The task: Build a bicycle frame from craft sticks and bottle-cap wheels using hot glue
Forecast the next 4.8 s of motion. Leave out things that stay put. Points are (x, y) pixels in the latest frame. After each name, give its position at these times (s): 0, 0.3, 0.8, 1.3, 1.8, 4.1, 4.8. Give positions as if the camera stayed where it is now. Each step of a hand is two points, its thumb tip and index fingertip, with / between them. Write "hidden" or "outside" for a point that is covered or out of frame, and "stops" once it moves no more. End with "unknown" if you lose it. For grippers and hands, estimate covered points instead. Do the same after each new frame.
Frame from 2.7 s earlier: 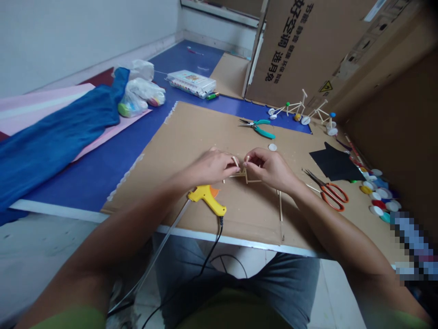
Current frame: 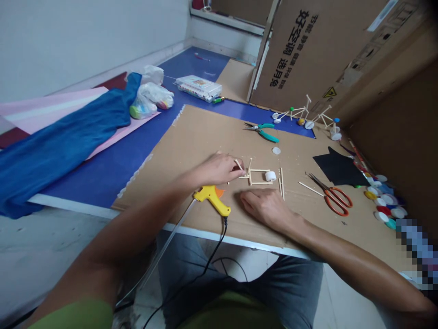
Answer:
right hand: (245, 198)/(246, 204) (266, 240)/(269, 248) (268, 170)/(263, 166) (265, 154)/(254, 156) (272, 189)/(269, 193) (268, 162)/(263, 163) (256, 164)/(253, 166)

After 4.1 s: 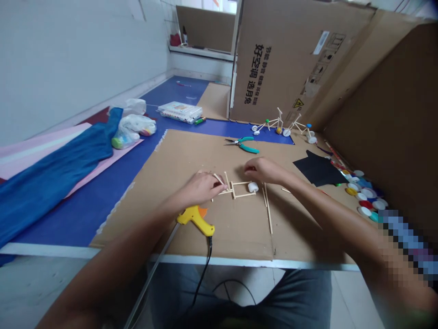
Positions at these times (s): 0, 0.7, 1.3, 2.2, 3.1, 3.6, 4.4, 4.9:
right hand: (249, 173)/(245, 175) (239, 176)/(237, 178) (240, 177)/(236, 177) (238, 174)/(238, 177) (226, 168)/(225, 170) (226, 172)/(225, 173) (239, 165)/(238, 166) (287, 287)/(280, 292)

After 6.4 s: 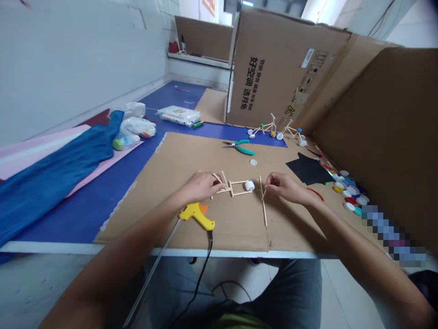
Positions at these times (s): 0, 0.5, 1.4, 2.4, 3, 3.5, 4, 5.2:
short wooden stick: (264, 193) (232, 164) (235, 162) (247, 171) hidden hidden hidden hidden
white bottle cap: (250, 186) (250, 186) (250, 186) (250, 186) (250, 186) (249, 185) (247, 179) (245, 177)
right hand: (265, 186)/(268, 187) (237, 162)/(243, 161) (240, 157)/(245, 155) (252, 168)/(252, 170) (248, 195)/(241, 178) (249, 191)/(239, 180) (248, 186)/(237, 175) unknown

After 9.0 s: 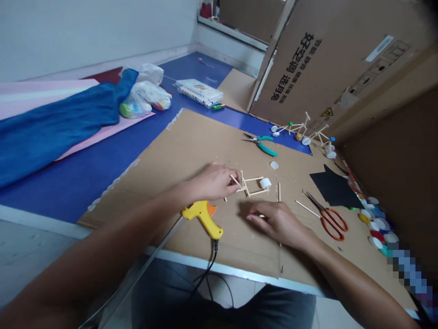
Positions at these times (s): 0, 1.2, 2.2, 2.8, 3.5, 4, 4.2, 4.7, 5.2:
wooden stick bicycle frame: (245, 186) (243, 187) (250, 171) (239, 166) (237, 169) (235, 169) (234, 169) (235, 167) (239, 168)
left hand: (237, 185)/(240, 186) (239, 186)/(239, 186) (226, 162)/(225, 155) (235, 171)/(231, 163) (238, 186)/(238, 158) (236, 187)/(236, 161) (235, 186)/(236, 161) (237, 184)/(236, 160) (245, 188)/(243, 166)
right hand: (249, 217)/(250, 220) (253, 180)/(249, 181) (261, 171)/(256, 174) (251, 167)/(246, 168) (248, 168)/(244, 171) (245, 168)/(241, 170) (244, 169)/(239, 171) (251, 167)/(246, 164) (280, 147)/(277, 122)

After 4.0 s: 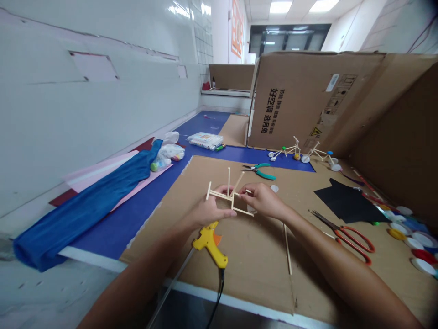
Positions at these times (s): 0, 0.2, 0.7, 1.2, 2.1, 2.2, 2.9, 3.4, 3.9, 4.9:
short wooden stick: hidden hidden hidden (269, 171) (259, 173) (258, 176) (255, 180) (252, 173) (255, 165) (239, 170)
right hand: (240, 196)/(238, 199) (239, 197)/(237, 199) (242, 195)/(240, 192) (251, 178)/(246, 161) (241, 180)/(240, 175) (239, 184)/(238, 176) (241, 184)/(238, 179) (255, 174)/(247, 183) (257, 171)/(249, 167) (245, 173)/(234, 170)

